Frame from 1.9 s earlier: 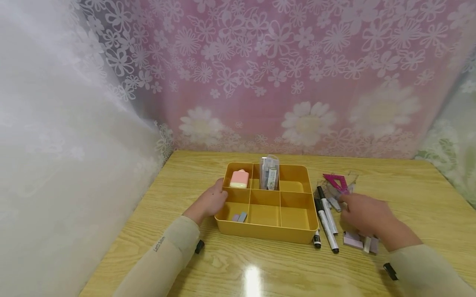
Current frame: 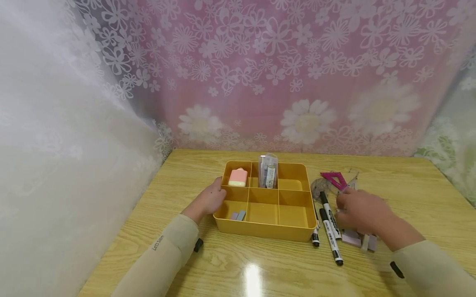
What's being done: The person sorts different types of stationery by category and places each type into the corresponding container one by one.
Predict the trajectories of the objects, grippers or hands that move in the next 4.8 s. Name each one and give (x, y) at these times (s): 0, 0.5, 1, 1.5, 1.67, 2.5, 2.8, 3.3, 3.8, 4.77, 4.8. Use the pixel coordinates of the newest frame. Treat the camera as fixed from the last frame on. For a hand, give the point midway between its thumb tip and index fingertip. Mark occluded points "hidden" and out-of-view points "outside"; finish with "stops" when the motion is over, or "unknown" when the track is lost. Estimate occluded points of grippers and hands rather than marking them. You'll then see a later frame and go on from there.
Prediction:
small grey eraser: (322, 199) (320, 198) (285, 195) (248, 201) (242, 203) (234, 205) stops
long grey-white eraser: hidden hidden hidden (348, 208) (348, 208) (348, 208) (348, 208) hidden hidden (325, 192) (324, 192)
right hand: (341, 214) (326, 200) (288, 198) (253, 203) (247, 205) (254, 202) (282, 197) (326, 197) (346, 208) (333, 196) (332, 196)

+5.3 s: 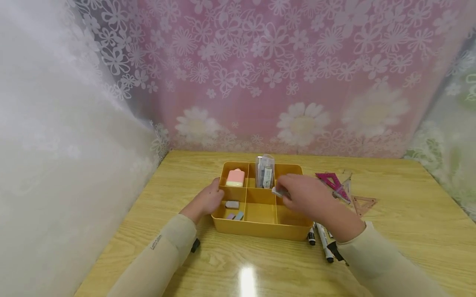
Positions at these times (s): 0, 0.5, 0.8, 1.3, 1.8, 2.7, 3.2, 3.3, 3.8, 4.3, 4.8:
long grey-white eraser: (278, 192) (244, 196) (234, 197) (237, 216) stops
pink eraser: (358, 226) (358, 226) (358, 226) (358, 226) (358, 226) (358, 226) (357, 224) (356, 224) (355, 222) (355, 222) (352, 215)
right hand: (286, 197) (250, 197) (241, 198) (249, 197) (280, 195) (334, 206) (351, 218) (352, 219) (355, 225) (356, 226) (351, 217)

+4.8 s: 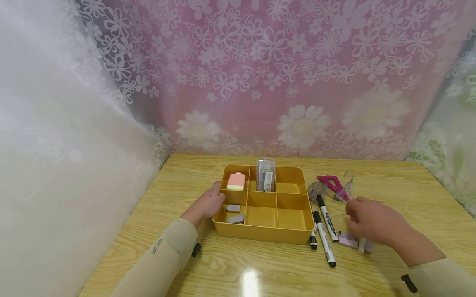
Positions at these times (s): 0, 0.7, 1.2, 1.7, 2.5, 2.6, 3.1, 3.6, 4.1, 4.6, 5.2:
pink eraser: (354, 218) (322, 208) (277, 211) (250, 212) (233, 218) stops
right hand: (353, 220) (321, 211) (279, 212) (251, 212) (252, 213) (257, 212) (296, 209) (343, 219) (368, 231) (373, 236) (373, 232)

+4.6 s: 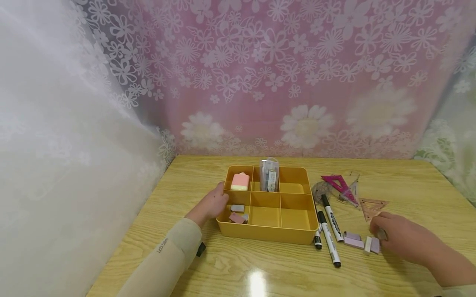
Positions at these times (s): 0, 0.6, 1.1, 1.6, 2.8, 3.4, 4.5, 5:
pale green eraser: (382, 233) (380, 231) (360, 219) (325, 214) (247, 211) stops
right hand: (379, 236) (379, 232) (358, 223) (319, 216) (253, 207) (247, 205) (296, 206) (330, 213)

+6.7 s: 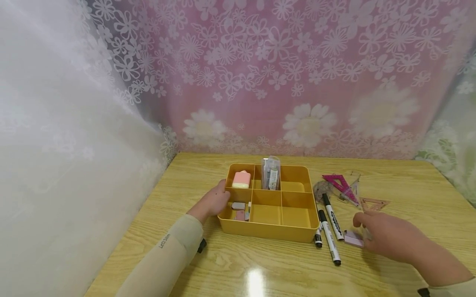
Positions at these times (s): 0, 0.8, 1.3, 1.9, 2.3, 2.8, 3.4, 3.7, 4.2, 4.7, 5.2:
cream white eraser: (367, 235) (329, 217) (292, 211) (258, 208) (242, 206) (234, 206) (233, 215) stops
right hand: (363, 235) (325, 217) (291, 213) (260, 208) (242, 210) (237, 205) (258, 204) (281, 209) (323, 215) (354, 226) (370, 240)

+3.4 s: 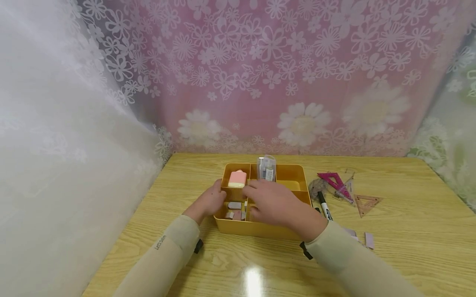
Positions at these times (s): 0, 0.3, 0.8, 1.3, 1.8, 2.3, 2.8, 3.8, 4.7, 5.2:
lavender eraser: (369, 240) (369, 240) (369, 240) (369, 240) (367, 237) (366, 239) (356, 225) (275, 207) (240, 211) (237, 215)
right hand: (254, 203) (276, 207) (318, 212) (349, 223) (364, 236) (367, 236) (353, 228) (277, 210) (240, 207) (253, 204)

